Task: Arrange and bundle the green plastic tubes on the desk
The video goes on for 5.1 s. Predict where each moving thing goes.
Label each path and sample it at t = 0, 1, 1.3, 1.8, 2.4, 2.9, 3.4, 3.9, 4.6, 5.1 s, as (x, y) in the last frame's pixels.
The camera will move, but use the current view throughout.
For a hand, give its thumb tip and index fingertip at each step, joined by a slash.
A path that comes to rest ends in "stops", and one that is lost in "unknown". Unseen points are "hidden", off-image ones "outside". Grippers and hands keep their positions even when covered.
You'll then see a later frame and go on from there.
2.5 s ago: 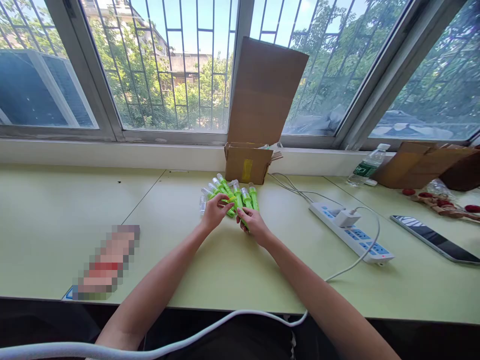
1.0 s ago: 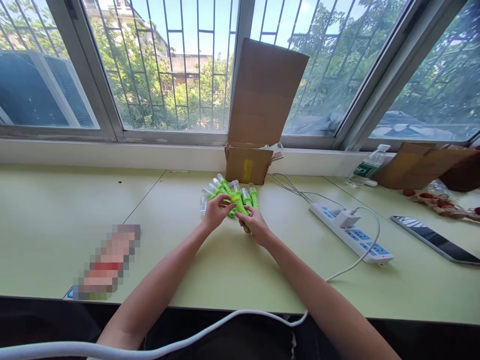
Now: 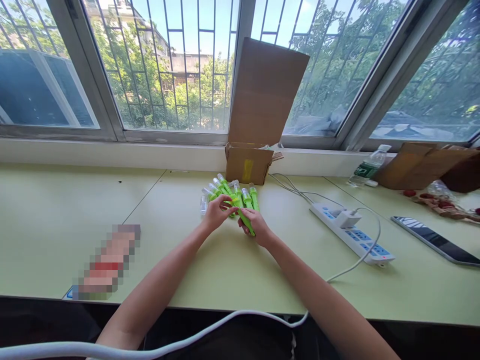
green plastic tube with wide collar: (243, 215) (242, 215) (243, 214) (242, 213) (243, 215) (243, 213) (244, 216) (246, 215) (238, 209) (242, 205)
left hand: (240, 210)/(232, 203) (238, 208)/(232, 202) (239, 209)/(232, 203) (239, 209)/(232, 202) (239, 208)/(232, 203) (239, 208)/(233, 202) (240, 209)/(235, 203) (245, 215)/(235, 206) (238, 210)/(234, 200) (235, 199)/(232, 194)
right hand: (240, 208)/(238, 215) (238, 209)/(236, 215) (239, 208)/(237, 214) (237, 211)/(240, 212) (240, 208)/(238, 215) (237, 211)/(237, 213) (241, 209)/(241, 216) (246, 206)/(245, 223) (241, 210)/(242, 213) (243, 208)/(246, 210)

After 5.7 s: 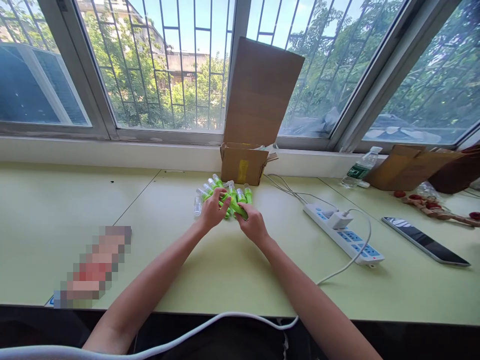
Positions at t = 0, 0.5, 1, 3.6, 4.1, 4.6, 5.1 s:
green plastic tube with wide collar: (236, 207) (234, 206) (233, 206) (225, 202) (227, 205) stops
white plastic insert with red spot: (231, 186) (231, 186) (231, 186) hidden (238, 176) (240, 191) (240, 196)
right hand: (236, 213)/(235, 205) (232, 214)/(235, 206) (231, 215)/(235, 210) (226, 180)/(224, 180) (241, 172)/(243, 166) (242, 188)/(246, 180) (240, 192)/(244, 188)

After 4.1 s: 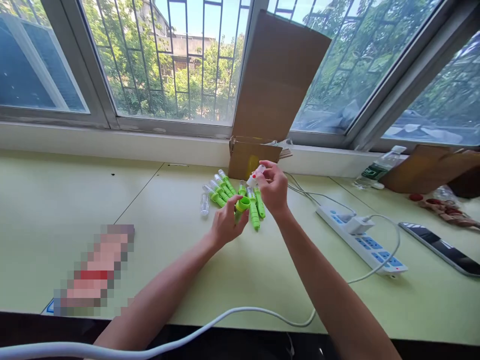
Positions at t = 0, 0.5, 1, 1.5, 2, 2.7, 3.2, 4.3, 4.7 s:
white plastic insert with red spot: (255, 176) (260, 195) (258, 199) (255, 200) (251, 206) (249, 192) (251, 188) (230, 193) (219, 200)
clear plastic cap: (205, 205) (205, 205) (205, 205) (205, 205) (205, 205) (205, 205) hidden (196, 188) (208, 195)
left hand: (247, 214)/(243, 199) (246, 214)/(241, 199) (246, 216)/(243, 202) (247, 216)/(243, 202) (240, 217)/(241, 204) (237, 211)/(238, 198) (222, 202)/(223, 193) (198, 180)/(198, 194) (205, 185)/(204, 189)
right hand: (258, 172)/(259, 164) (261, 191)/(264, 181) (256, 195)/(259, 189) (258, 197)/(254, 188) (253, 198)/(256, 202) (235, 210)/(237, 209) (240, 206)/(246, 201) (237, 211)/(240, 202) (232, 216)/(234, 207)

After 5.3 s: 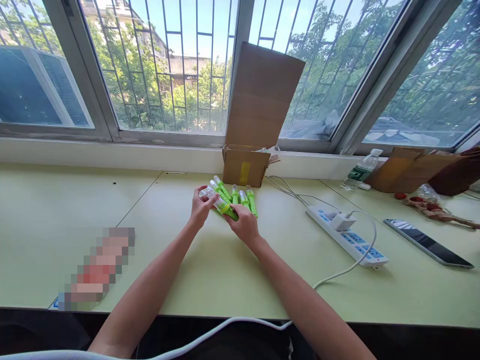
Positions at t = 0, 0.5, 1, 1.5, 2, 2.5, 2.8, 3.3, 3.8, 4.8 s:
white plastic insert with red spot: (213, 198) (213, 199) (214, 197) (215, 196) (222, 190) (226, 190) (219, 194) (219, 195) (211, 193) (207, 196)
clear plastic cap: (205, 194) (206, 195) (208, 193) (210, 191) (217, 182) (223, 184) (214, 186) (214, 186) (205, 188) (201, 191)
left hand: (219, 195)/(208, 188) (219, 196)/(214, 192) (222, 197)/(217, 192) (224, 198)/(217, 195) (219, 196)/(216, 193) (218, 197)/(215, 194) (227, 201)/(224, 201) (227, 202)/(223, 201) (219, 196)/(215, 198) (215, 195)/(215, 195)
right hand: (225, 214)/(227, 207) (223, 215)/(224, 206) (224, 215)/(226, 204) (224, 214)/(226, 203) (227, 210)/(231, 199) (230, 207)/(233, 200) (225, 211)/(227, 202) (226, 210)/(229, 201) (228, 213)/(230, 208) (223, 213)/(225, 211)

